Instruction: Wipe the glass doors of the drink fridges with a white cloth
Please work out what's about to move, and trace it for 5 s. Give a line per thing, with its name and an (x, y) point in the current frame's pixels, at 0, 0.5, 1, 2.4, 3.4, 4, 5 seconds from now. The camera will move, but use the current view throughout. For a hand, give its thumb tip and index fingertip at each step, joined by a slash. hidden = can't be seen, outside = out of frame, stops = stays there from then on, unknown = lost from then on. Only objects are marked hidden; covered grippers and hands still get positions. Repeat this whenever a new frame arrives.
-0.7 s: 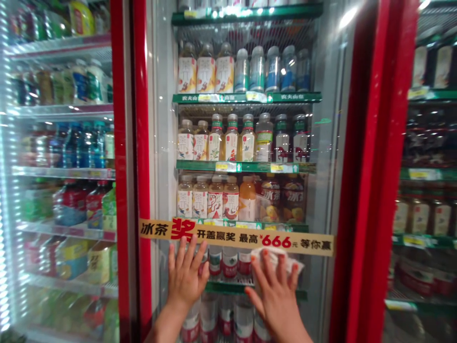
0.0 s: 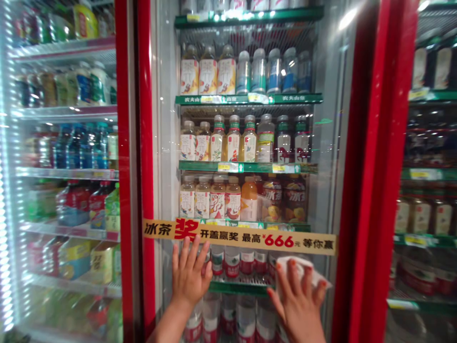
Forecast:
white cleaning cloth: (301, 272) (240, 259) (188, 247) (201, 239) (181, 186) (236, 206) (229, 235)
right hand: (270, 283)/(273, 266) (219, 285)/(220, 257) (294, 281)/(300, 262) (296, 280)/(303, 259) (294, 243)/(305, 223) stops

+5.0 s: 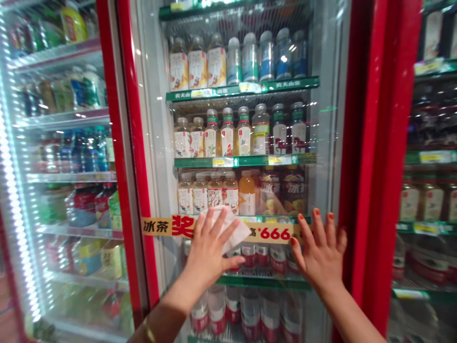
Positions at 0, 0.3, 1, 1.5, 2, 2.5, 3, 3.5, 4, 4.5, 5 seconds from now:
white cleaning cloth: (225, 230) (199, 198) (215, 211) (200, 204) (168, 243) (176, 261) (208, 244) (193, 255) (198, 265) (197, 254) (215, 279)
left hand: (241, 251)/(232, 212) (230, 224)/(210, 193) (243, 227)/(229, 197) (231, 220)/(215, 191) (199, 248)/(183, 228) (209, 265)/(185, 253) (236, 260)/(217, 240) (220, 266)/(200, 252) (221, 279)/(203, 260) (222, 263)/(203, 248) (231, 289)/(222, 267)
right hand: (290, 237)/(301, 216) (290, 236)/(301, 216) (291, 237)/(302, 216) (291, 237)/(301, 216) (291, 237)/(302, 216) (293, 236)/(302, 215) (289, 281)/(296, 265) (290, 281)/(297, 265) stops

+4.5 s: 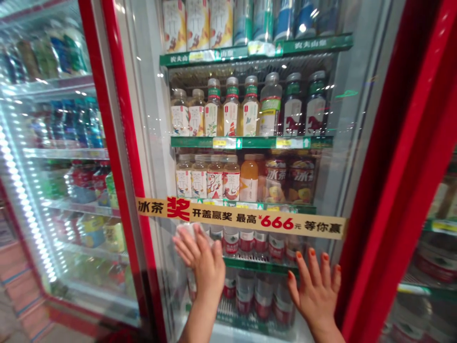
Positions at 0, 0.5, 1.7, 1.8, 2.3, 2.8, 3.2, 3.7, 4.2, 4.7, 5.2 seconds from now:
white cleaning cloth: (191, 237) (209, 262) (202, 240) (224, 227) (205, 210) (248, 257) (373, 108) (279, 142) (274, 137) (250, 162) (239, 136)
left hand: (217, 248)/(198, 233) (225, 272)/(216, 251) (226, 250)/(211, 229) (241, 247)/(234, 223) (221, 224)/(213, 202) (230, 260)/(233, 235) (180, 157)/(178, 130) (196, 142)/(187, 112) (196, 143)/(187, 112) (196, 144)/(183, 109) (189, 150)/(180, 116)
right hand: (286, 270)/(296, 255) (287, 272)/(297, 256) (287, 274)/(298, 257) (288, 272)/(296, 256) (293, 268)/(294, 256) (242, 271)/(262, 234) (321, 180)/(333, 135) (258, 157)/(264, 120) (255, 145)/(259, 107) (233, 159)/(223, 119) (228, 134)/(217, 105)

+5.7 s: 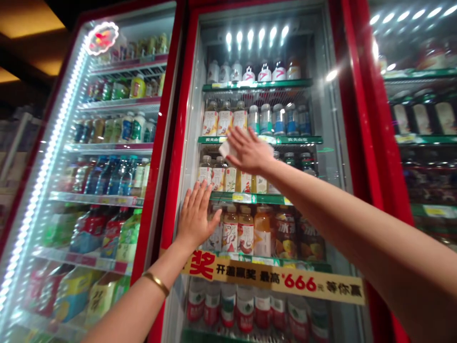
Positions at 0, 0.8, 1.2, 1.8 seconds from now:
white cleaning cloth: (244, 150) (266, 232) (312, 266) outside
left hand: (219, 210)/(212, 186) (219, 211)/(213, 187) (220, 212)/(213, 186) (220, 325)/(228, 299)
right hand: (228, 158)/(228, 136) (256, 237)/(238, 221) (299, 264)/(299, 238) outside/(317, 335)

